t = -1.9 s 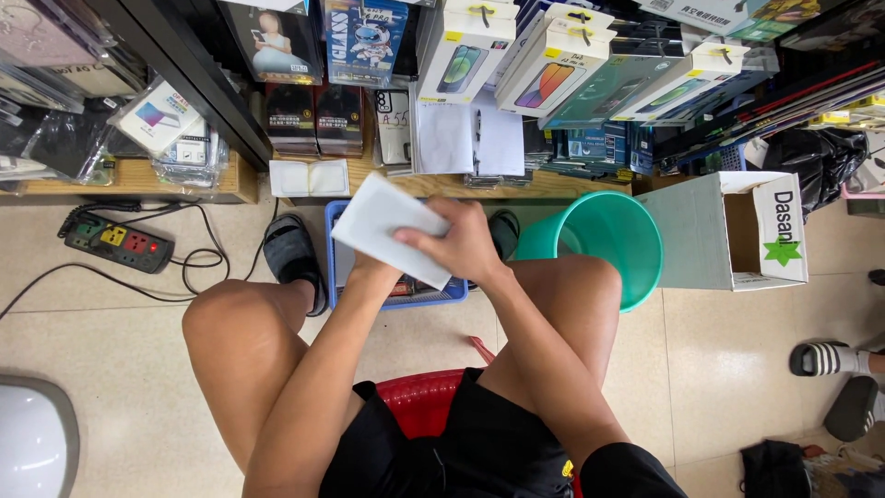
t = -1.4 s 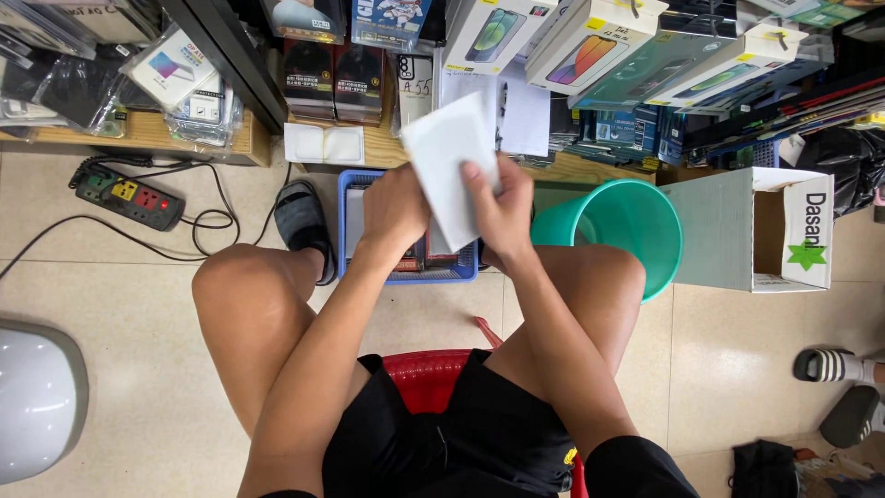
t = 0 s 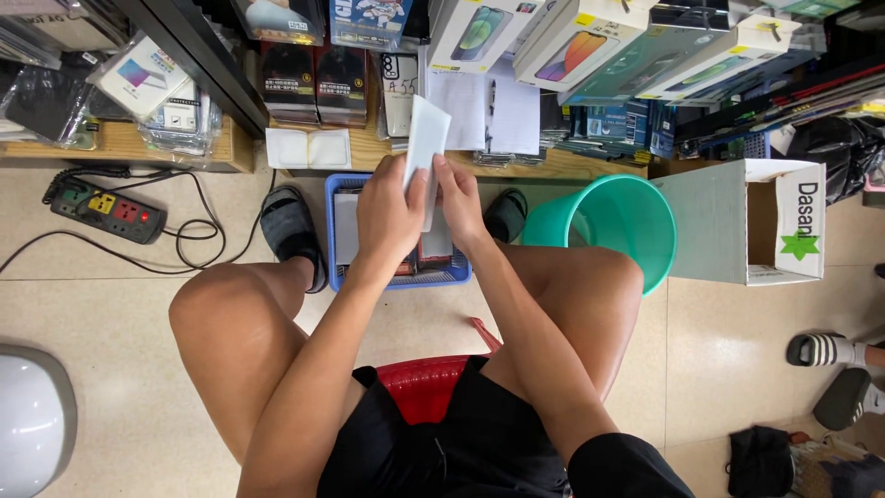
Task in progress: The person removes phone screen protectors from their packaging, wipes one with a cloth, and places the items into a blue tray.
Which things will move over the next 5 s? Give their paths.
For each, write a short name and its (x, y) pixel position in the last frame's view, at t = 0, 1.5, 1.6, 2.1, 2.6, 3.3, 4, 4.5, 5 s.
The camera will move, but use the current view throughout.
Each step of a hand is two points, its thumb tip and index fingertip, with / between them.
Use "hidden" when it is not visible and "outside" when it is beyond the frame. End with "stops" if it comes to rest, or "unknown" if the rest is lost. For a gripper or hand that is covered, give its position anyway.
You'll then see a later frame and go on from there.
white paper sleeve: (425, 155) (433, 231) stops
white paper sleeve: hidden (354, 230) (354, 230) (355, 221) (353, 225) (354, 224) (350, 198) (403, 157) (393, 167)
left hand: (419, 167)/(413, 159) (478, 243)/(472, 241) (476, 244)/(470, 241) (483, 246)/(480, 244) (483, 251)/(479, 250) (475, 255)/(472, 248) (456, 226)/(457, 215) (364, 129)/(402, 118) (383, 138)/(388, 148)
right hand: (433, 152)/(422, 172) (364, 248)/(374, 245) (362, 249)/(373, 245) (374, 228)/(377, 229) (377, 248)/(380, 252) (348, 248)/(358, 245) (378, 203)/(381, 200) (455, 203)/(460, 195) (414, 239)/(420, 204)

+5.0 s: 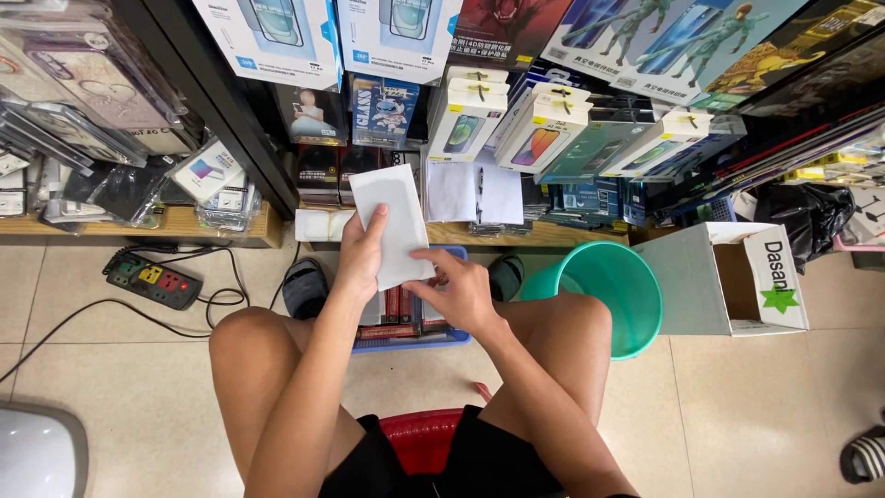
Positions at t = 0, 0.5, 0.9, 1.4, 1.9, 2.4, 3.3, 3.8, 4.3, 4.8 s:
white paper sleeve: (393, 225) (413, 228) (452, 275) (458, 283) (444, 275) (426, 251) (434, 247) (403, 232) (421, 217) (408, 237)
black glass screen protector: hidden hidden (470, 229) (495, 221) (556, 204) (454, 238) (454, 245) (433, 234) (430, 262) (453, 241)
left hand: (385, 204)/(389, 212) (409, 213)/(414, 219) (460, 263)/(462, 263) (462, 261)/(471, 266) (448, 250)/(451, 253) (435, 226)/(442, 237) (451, 238)/(451, 241) (413, 218)/(418, 224) (412, 218)/(409, 199) (384, 211)/(393, 206)
right hand: (409, 283)/(414, 254) (435, 265)/(449, 252) (484, 217)/(477, 229) (520, 230)/(491, 195) (593, 202)/(564, 171) (478, 216)/(479, 234) (471, 224)/(459, 227) (463, 232)/(450, 239) (449, 236)/(440, 253) (478, 230)/(466, 233)

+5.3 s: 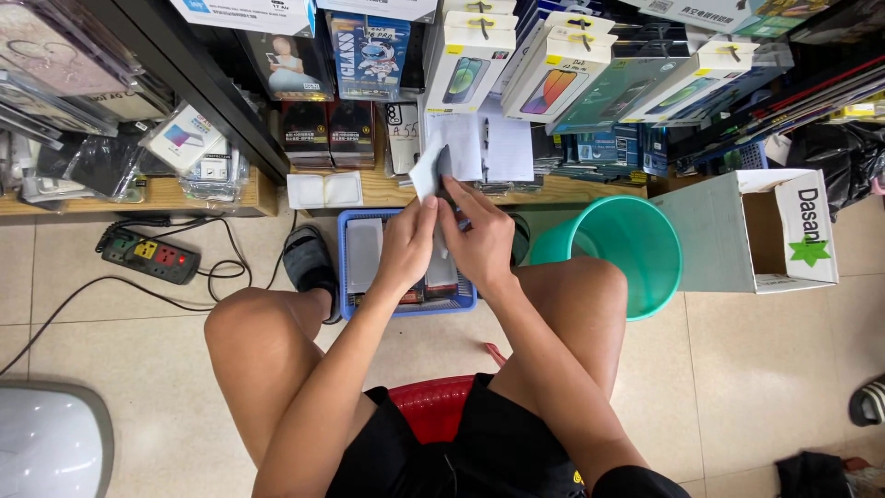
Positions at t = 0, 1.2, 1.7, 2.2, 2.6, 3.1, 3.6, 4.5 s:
white paper sleeve: (429, 177) (394, 174) (393, 175) (396, 174) (390, 174) (400, 177) (423, 198) (451, 219)
black glass screen protector: (444, 187) (435, 191) (434, 190) (433, 192) (435, 188) (444, 185) (502, 156) (515, 164)
left hand: (429, 200)/(441, 217) (403, 184)/(410, 197) (403, 186)/(412, 197) (407, 183)/(411, 199) (405, 188)/(408, 200) (420, 189)/(417, 197) (421, 193)/(421, 217) (451, 217)/(448, 228)
right hand: (443, 201)/(445, 178) (459, 197)/(464, 176) (472, 194)/(464, 174) (445, 206)/(459, 177) (422, 217)/(462, 167) (420, 222)/(462, 167) (517, 177)/(508, 150) (520, 175)/(523, 149)

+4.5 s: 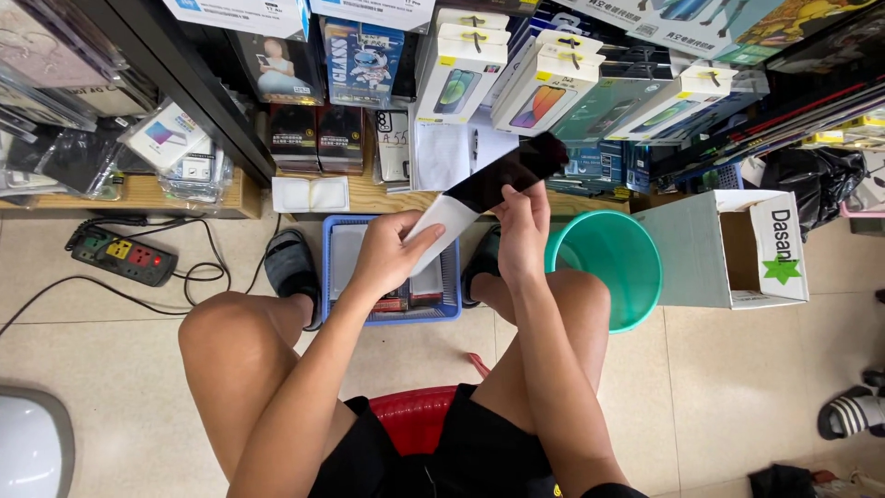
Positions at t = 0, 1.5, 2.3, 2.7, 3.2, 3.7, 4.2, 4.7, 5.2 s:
white paper sleeve: (438, 230) (407, 201) (410, 184) (414, 194) (414, 205) (420, 244) (426, 279) stops
white paper sleeve: (346, 255) (346, 255) (346, 255) (346, 255) (346, 255) (346, 255) (346, 255) (346, 255) (351, 232)
left hand: (439, 227)/(435, 238) (373, 180)/(397, 174) (393, 192)/(383, 172) (383, 195)/(381, 181) (388, 191)/(378, 180) (427, 227)/(437, 220) (476, 278)/(476, 282) (451, 255)/(451, 259) (414, 214)/(408, 214)
right hand: (508, 188)/(512, 162) (442, 213)/(433, 219) (407, 223)/(430, 236) (407, 212)/(406, 219) (422, 214)/(417, 221) (428, 270)/(430, 273) (365, 283)/(369, 279) (356, 285)/(365, 283) (387, 228)/(387, 228)

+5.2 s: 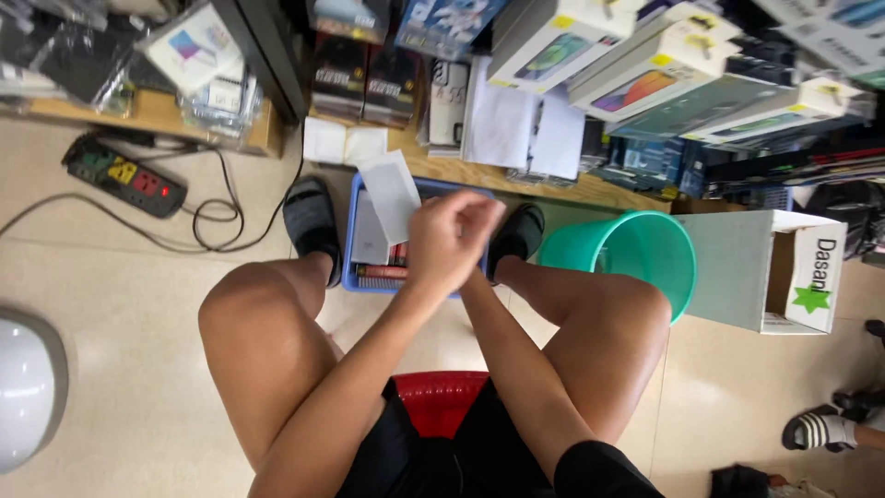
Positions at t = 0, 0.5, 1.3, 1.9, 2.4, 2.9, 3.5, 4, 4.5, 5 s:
white paper sleeve: (391, 196) (459, 185) (478, 191) (464, 198) (506, 244) (504, 277) (469, 216) (478, 219) (484, 235) (476, 222)
black glass screen protector: hidden hidden (491, 121) (524, 157) (550, 185) (589, 199) (527, 206) (524, 210) (523, 222) (524, 214)
left hand: (504, 207)/(495, 204) (461, 145)/(463, 167) (501, 171)/(496, 174) (482, 167)/(477, 170) (537, 226)/(529, 227) (538, 261)/(526, 264) (485, 179)/(490, 175) (503, 191)/(507, 190) (524, 211)/(522, 202) (509, 200)/(505, 195)
right hand: (431, 199)/(431, 198) (477, 253)/(478, 214) (477, 238)/(487, 208) (544, 191)/(532, 210) (576, 173)/(562, 191) (636, 208)/(572, 160) (569, 182)/(514, 174) (556, 187)/(543, 214) (554, 179)/(542, 204) (569, 177)/(536, 184)

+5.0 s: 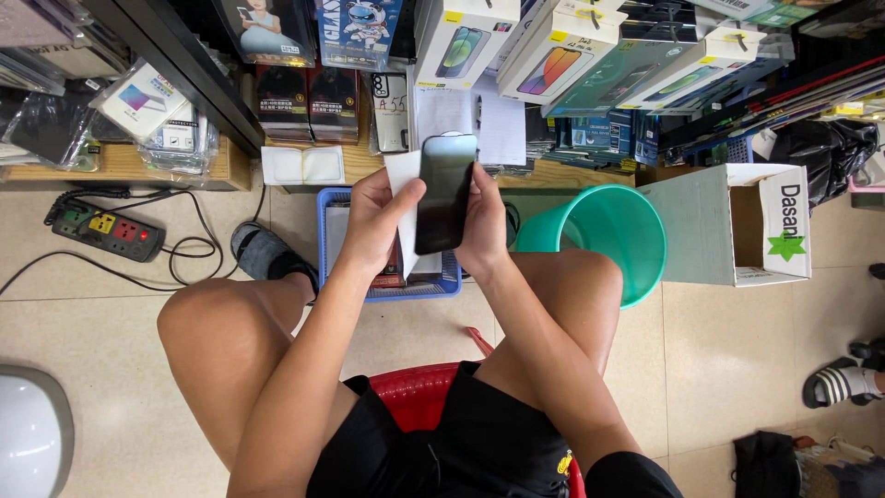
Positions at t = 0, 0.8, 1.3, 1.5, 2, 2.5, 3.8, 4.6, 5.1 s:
white paper sleeve: (407, 210) (406, 204) (419, 142) (407, 139) (381, 158) (386, 163) (418, 187) (435, 196) (441, 209)
black glass screen protector: (444, 194) (440, 193) (432, 169) (426, 168) (424, 180) (426, 180) (513, 149) (506, 139) (484, 151)
left hand: (425, 182)/(422, 179) (417, 171)/(422, 169) (406, 179)/(429, 170) (414, 179)/(421, 158) (404, 160)/(401, 155) (396, 165)/(402, 171) (426, 172)/(424, 190) (435, 189)/(436, 196) (440, 199)/(441, 198)
right hand: (478, 153)/(448, 164) (471, 173)/(457, 190) (425, 183)/(432, 180) (427, 191)/(427, 165) (450, 179)/(450, 172) (456, 174)/(458, 169) (525, 152)/(529, 132) (529, 149)/(541, 128) (522, 149)/(540, 101)

